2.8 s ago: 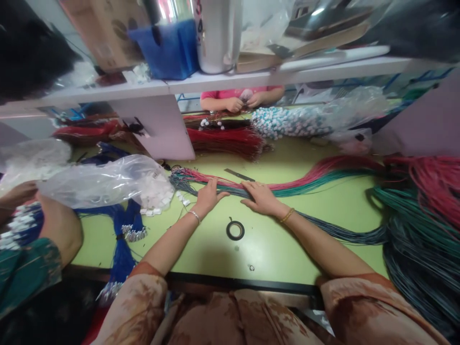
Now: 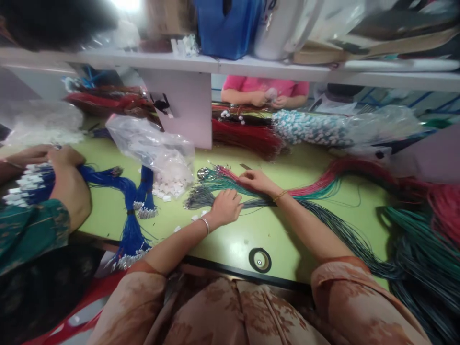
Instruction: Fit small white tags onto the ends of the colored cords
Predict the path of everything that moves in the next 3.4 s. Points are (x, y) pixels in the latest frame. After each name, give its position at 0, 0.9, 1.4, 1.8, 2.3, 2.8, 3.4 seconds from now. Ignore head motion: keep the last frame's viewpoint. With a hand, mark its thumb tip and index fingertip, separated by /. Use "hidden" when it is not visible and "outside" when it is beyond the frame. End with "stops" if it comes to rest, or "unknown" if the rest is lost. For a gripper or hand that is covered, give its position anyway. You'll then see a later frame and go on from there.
bundle of dark grey cords: (323, 213) (335, 215) (331, 212) (326, 211) (326, 212) (317, 210) (317, 210)
black tape roll: (259, 260) (259, 260) (259, 260) (259, 260) (259, 260) (262, 236) (249, 172)
small white tag: (195, 218) (195, 218) (195, 218) (195, 218) (195, 218) (205, 221) (193, 223)
left hand: (243, 205)/(240, 200) (245, 204)/(248, 196) (248, 205)/(250, 201) (248, 209)/(250, 205) (248, 212)/(248, 202) (209, 226)/(208, 227) (191, 227)/(190, 216)
right hand: (240, 180)/(242, 183) (247, 179)/(250, 182) (235, 178)/(238, 180) (246, 154)/(248, 159) (244, 187)/(245, 183) (266, 245)/(254, 228) (216, 197)/(220, 189)

